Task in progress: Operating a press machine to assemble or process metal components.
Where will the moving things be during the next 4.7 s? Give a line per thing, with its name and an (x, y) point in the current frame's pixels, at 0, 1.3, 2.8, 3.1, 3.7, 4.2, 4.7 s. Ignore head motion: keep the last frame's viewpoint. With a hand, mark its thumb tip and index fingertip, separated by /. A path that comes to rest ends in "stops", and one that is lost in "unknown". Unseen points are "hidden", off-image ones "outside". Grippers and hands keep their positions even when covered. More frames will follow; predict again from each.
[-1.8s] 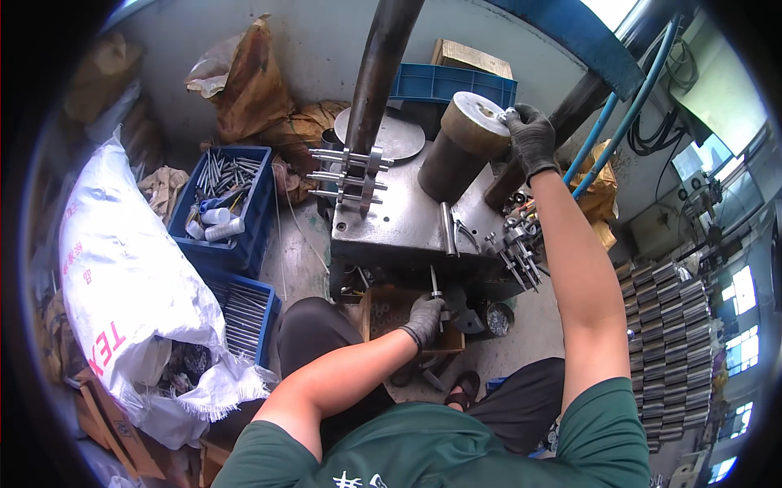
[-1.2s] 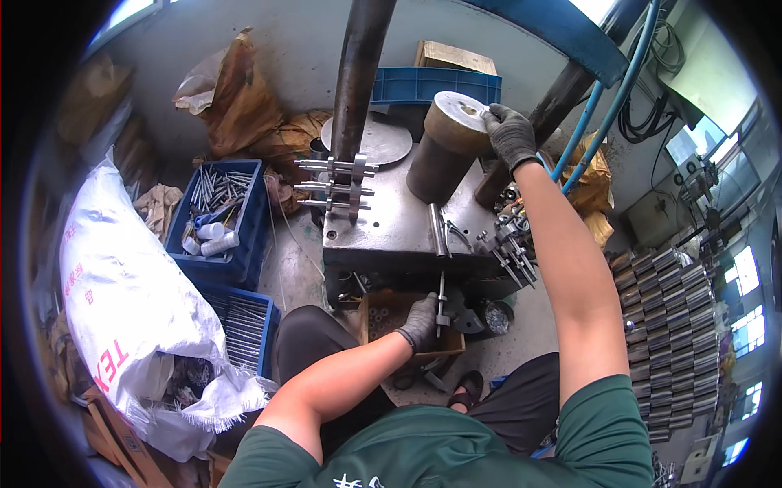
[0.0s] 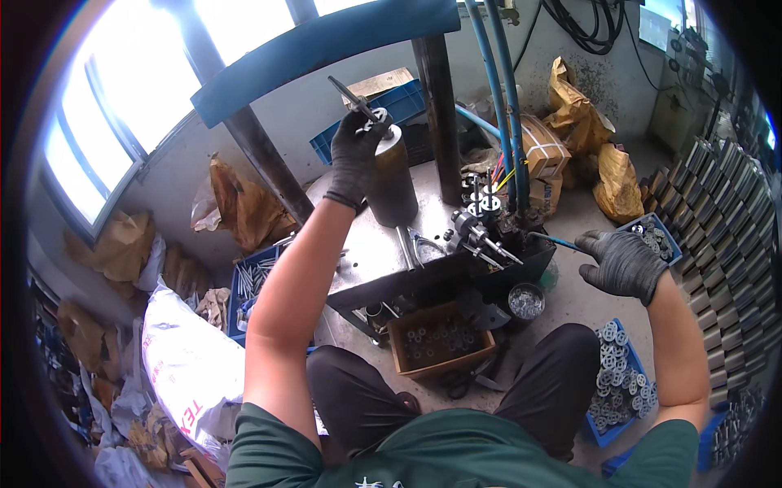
press lever with ball knob: (565, 244) (571, 275) (569, 203) (567, 257) (572, 265) stops
right hand: (587, 270)/(586, 242) (588, 334)/(587, 327) (575, 134)/(576, 126) (594, 295)/(584, 286) (596, 315)/(587, 306) (593, 300)/(585, 292) (594, 309)/(589, 302)

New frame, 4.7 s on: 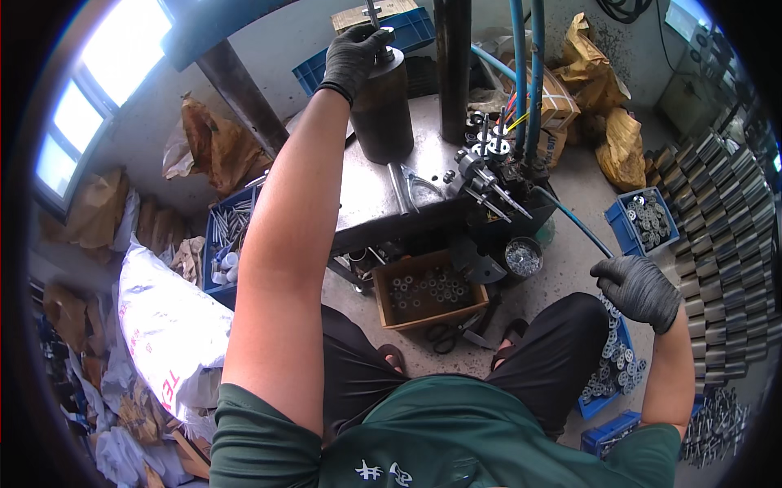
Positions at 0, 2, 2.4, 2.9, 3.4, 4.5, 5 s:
steel shaft with perforated rotor: (379, 29) (366, 30) (419, 229) (434, 301) (464, 305) (449, 268) (626, 367)
press lever with ball knob: (580, 226) (575, 138) (587, 154) (596, 211) stops
left hand: (387, 34)/(386, 32) (384, 42)/(371, 28) (428, 252)/(426, 217) (444, 299)/(445, 266) (457, 291)/(461, 273) (419, 274)/(427, 256) (415, 292)/(425, 280)
right hand: (607, 282)/(601, 273) (575, 32)/(590, 46) (602, 72)/(611, 78) (491, 274)/(481, 268) (468, 269)/(455, 280) (482, 263)/(464, 272) (645, 365)/(636, 353)

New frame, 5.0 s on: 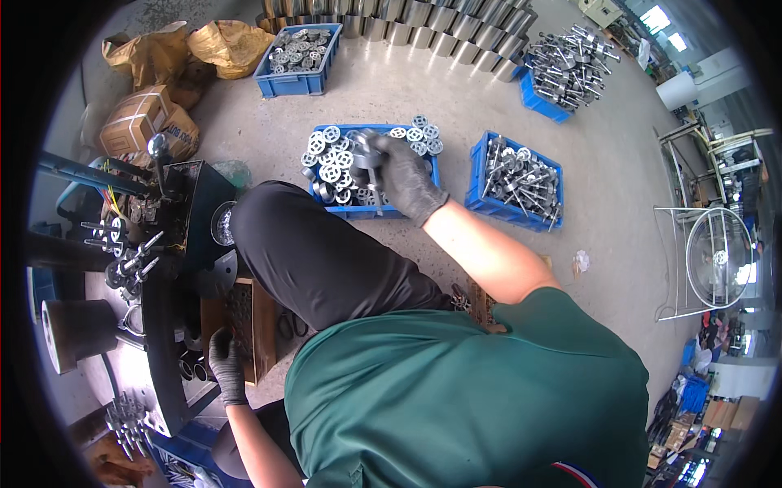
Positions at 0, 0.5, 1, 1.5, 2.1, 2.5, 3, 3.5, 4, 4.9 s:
steel shaft with perforated rotor: (369, 161) (498, 180) hidden hidden hidden hidden hidden hidden hidden hidden
steel shaft with perforated rotor: hidden hidden hidden hidden (116, 430) (115, 431) (122, 408) (132, 385) (129, 389) (122, 385)
left hand: (233, 342)/(224, 329) (242, 353)/(239, 343) (245, 353)/(242, 344) (229, 331)/(220, 322) (129, 436)/(124, 428) (129, 439)/(121, 431) (116, 416)/(110, 417) (132, 360)/(123, 358) (133, 372)/(118, 378) (126, 365)/(116, 374)
right hand: (381, 136)/(360, 143) (481, 199)/(488, 193) (490, 195)/(501, 192) (490, 158)/(488, 153) (240, 207)/(240, 200) (248, 213)/(251, 207) (249, 217)/(249, 211) (251, 326)/(247, 324) unknown

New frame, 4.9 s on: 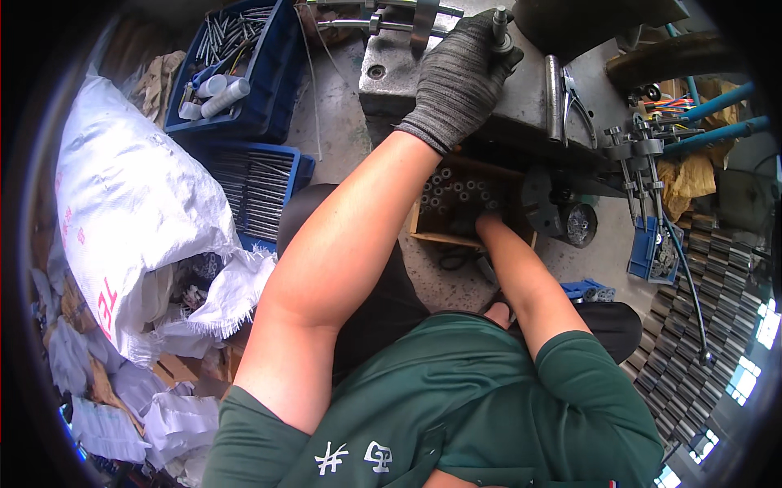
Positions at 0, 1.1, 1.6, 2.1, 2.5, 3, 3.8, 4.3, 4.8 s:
steel shaft with perforated rotor: (501, 34) (502, 45) (446, 29) (423, 23) (427, 23) (440, 35) (506, 71) (511, 71) (516, 68)
left hand: (521, 58)/(505, 21) (518, 58)/(509, 9) outside outside outside outside/(434, 3) (533, 94)/(515, 60) (526, 94)/(518, 59) (541, 95)/(526, 54)
right hand: (447, 215)/(447, 201) (464, 225)/(464, 214) (527, 153)/(514, 138) (527, 73)/(522, 60) (527, 84)/(528, 71) (550, 83)/(542, 69) unknown

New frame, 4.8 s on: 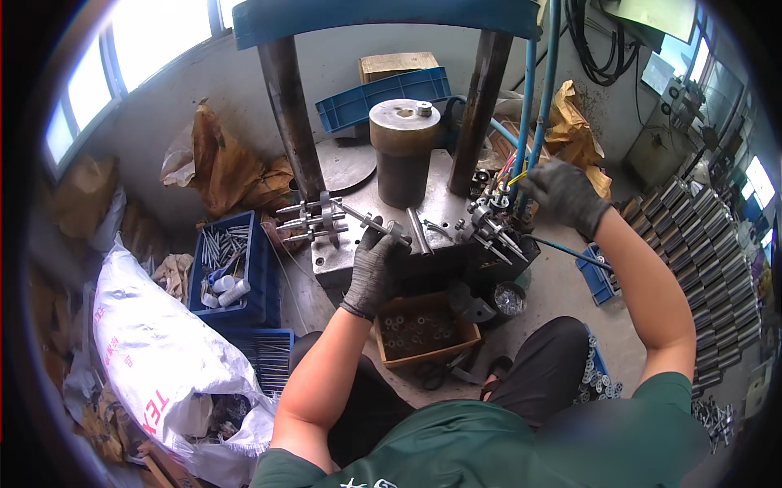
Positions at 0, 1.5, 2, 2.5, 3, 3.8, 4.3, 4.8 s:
steel shaft with perforated rotor: (386, 229) (420, 84) (420, 82) (422, 82) stops
press lever with ball knob: (577, 254) (569, 248) (568, 271) (567, 269) (570, 264) (568, 271) (580, 214) (567, 272)
left hand: (400, 236)/(391, 218) (432, 94)/(422, 76) (433, 93)/(421, 73) (437, 96)/(424, 74) (438, 94)/(427, 73) (438, 94)/(428, 75) (442, 93)/(429, 81) (440, 93)/(429, 92)
right hand: (528, 184)/(539, 186) (591, 276)/(589, 268) (590, 313)/(585, 307) (593, 310)/(589, 307) (597, 300)/(588, 292) (590, 312)/(584, 302) (611, 153)/(609, 143) (594, 313)/(584, 301)

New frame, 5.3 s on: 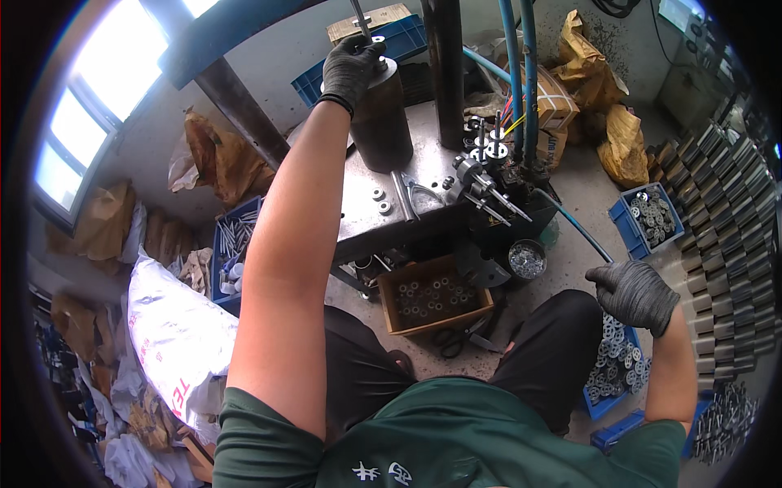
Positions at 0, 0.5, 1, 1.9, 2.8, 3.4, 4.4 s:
steel shaft with perforated rotor: (368, 37) (368, 37) (367, 38) (372, 39) (412, 224) (464, 302) (455, 292)
press lever with ball knob: (579, 228) (579, 226) (576, 218) (584, 150) (587, 198) (596, 210) (596, 210)
small metal bushing: hidden hidden hidden hidden (451, 244) (457, 286) hidden
left hand: (384, 45)/(375, 46) (381, 45)/(374, 45) (382, 45)/(373, 42) (375, 39)/(375, 39) (401, 255)/(413, 196) (450, 303)/(456, 279) (447, 291)/(448, 273)
right hand: (607, 282)/(596, 269) (607, 277)/(599, 265) (608, 264)/(599, 249) (597, 60)/(596, 51) (612, 168)/(611, 158) (479, 267)/(453, 289) (464, 274)/(449, 287)

